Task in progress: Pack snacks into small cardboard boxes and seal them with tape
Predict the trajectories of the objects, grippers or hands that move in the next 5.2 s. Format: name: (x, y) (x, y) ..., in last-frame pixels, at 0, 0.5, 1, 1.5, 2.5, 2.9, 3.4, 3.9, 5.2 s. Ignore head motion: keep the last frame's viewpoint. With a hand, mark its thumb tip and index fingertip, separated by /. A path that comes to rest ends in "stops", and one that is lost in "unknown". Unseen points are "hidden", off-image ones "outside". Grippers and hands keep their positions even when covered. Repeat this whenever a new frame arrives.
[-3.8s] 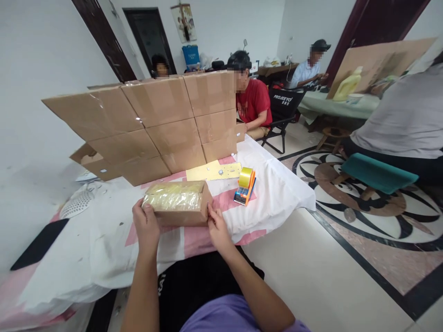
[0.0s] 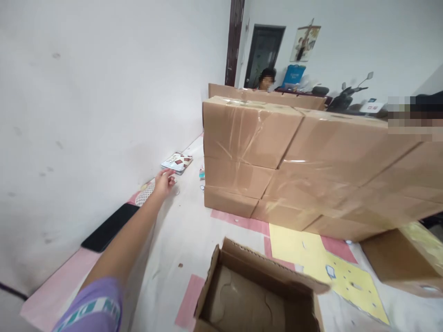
small cardboard box with yellow-taped flaps: hidden hidden (249, 297) hidden outside outside outside outside outside
silver Super Meal snack pouch: (177, 162) (181, 164) (162, 170) (228, 303) (256, 318) outside hidden hidden hidden
left hand: (174, 169)/(173, 170) (184, 161)/(182, 162) (138, 163)/(128, 159) (121, 329)/(150, 287) outside/(229, 321) outside outside/(223, 291) outside/(271, 322) outside

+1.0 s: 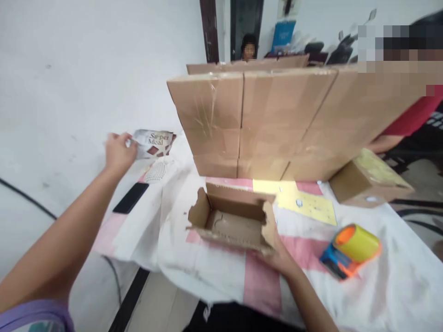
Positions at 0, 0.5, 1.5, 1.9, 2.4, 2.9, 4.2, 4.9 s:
small cardboard box with yellow-taped flaps: (232, 219) (232, 265) (244, 248) (250, 267) (253, 264) (252, 254) (242, 246) (242, 246)
orange and blue tape dispenser: (349, 252) (349, 252) (349, 252) (349, 252) (349, 252) (349, 252) outside outside
silver Super Meal snack pouch: (154, 143) (182, 174) (229, 219) (235, 239) hidden hidden hidden hidden
left hand: (133, 137)/(126, 136) (127, 162)/(137, 157) (211, 245)/(207, 216) (209, 255)/(208, 233) (214, 231)/(206, 208) (241, 242)/(239, 221) (300, 321)/(298, 301) outside
right hand: (251, 253)/(270, 211) (276, 248)/(289, 199) (247, 231)/(248, 225) (255, 241)/(253, 235) (297, 224)/(292, 205) (367, 258)/(370, 246) outside/(333, 304) outside/(389, 323)

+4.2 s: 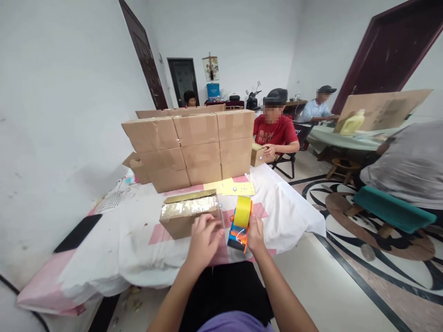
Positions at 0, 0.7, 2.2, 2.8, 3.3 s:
orange and blue tape dispenser: (240, 224) (242, 212) (254, 201) stops
left hand: (219, 228)/(222, 225) (232, 245)/(233, 255) (193, 244)/(185, 222) (199, 217)/(200, 214) (210, 219)/(213, 211)
right hand: (251, 214)/(238, 218) (257, 199)/(250, 207) (194, 235)/(191, 238) (207, 193)/(210, 195) (210, 193)/(215, 191)

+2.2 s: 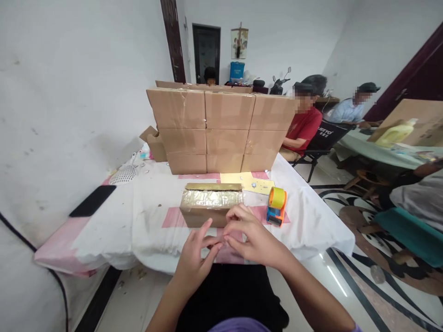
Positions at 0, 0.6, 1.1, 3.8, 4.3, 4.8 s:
small cardboard box with yellow-taped flaps: (211, 205) (212, 204) (214, 204) (286, 159) stops
small cardboard box with yellow-taped flaps: (154, 145) (154, 145) (154, 145) (161, 217) (174, 210) (185, 204)
left hand: (218, 244)/(210, 218) (227, 215)/(227, 211) (234, 218)/(238, 210) (100, 222)/(110, 216) (150, 156)/(141, 155) (151, 147)/(142, 146)
right hand: (225, 238)/(222, 241) (232, 187)/(235, 190) (234, 187)/(238, 185) unknown

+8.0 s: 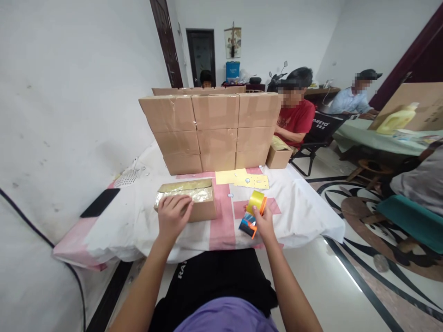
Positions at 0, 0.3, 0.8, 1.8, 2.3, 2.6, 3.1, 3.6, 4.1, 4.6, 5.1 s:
orange and blue tape dispenser: (253, 214) (237, 222) (251, 211) hidden hidden (258, 244) (260, 244) (274, 234) (291, 223) (261, 200) (261, 200)
left hand: (197, 205)/(196, 203) (238, 232)/(240, 238) (239, 233)/(244, 246) (253, 279)/(256, 289) (251, 277)/(252, 285) (248, 273)/(251, 285) (247, 269)/(251, 284) (254, 286)/(254, 295) (180, 249)/(186, 243) (175, 238)/(174, 225) (199, 251)/(192, 226)
right hand: (254, 205)/(250, 205) (244, 217)/(234, 223) (265, 202)/(258, 210) unknown

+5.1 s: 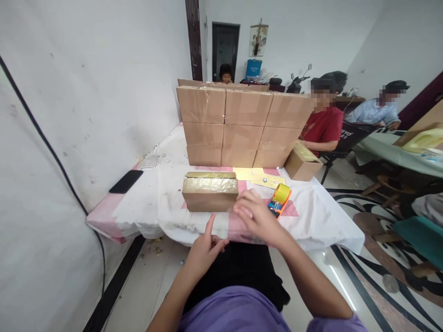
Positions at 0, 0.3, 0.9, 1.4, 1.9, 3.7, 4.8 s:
small cardboard box with yellow-taped flaps: (210, 192) (210, 192) (209, 191) (249, 164) (324, 190) (306, 173) (306, 173)
small open cardboard box with torn flaps: hidden hidden (180, 135) (180, 135) (180, 135) (143, 143) (215, 196)
left hand: (224, 238)/(215, 214) (224, 211)/(214, 191) (226, 204)/(225, 192) (223, 225)/(221, 218) (226, 226)/(223, 220) (115, 161)/(117, 156) (182, 205)/(191, 204)
right hand: (235, 209)/(235, 215) (234, 174)/(236, 177) (232, 204)/(235, 174) (262, 189)/(284, 166) (317, 204)/(354, 197) (273, 193)/(276, 195) (238, 204)/(241, 193)

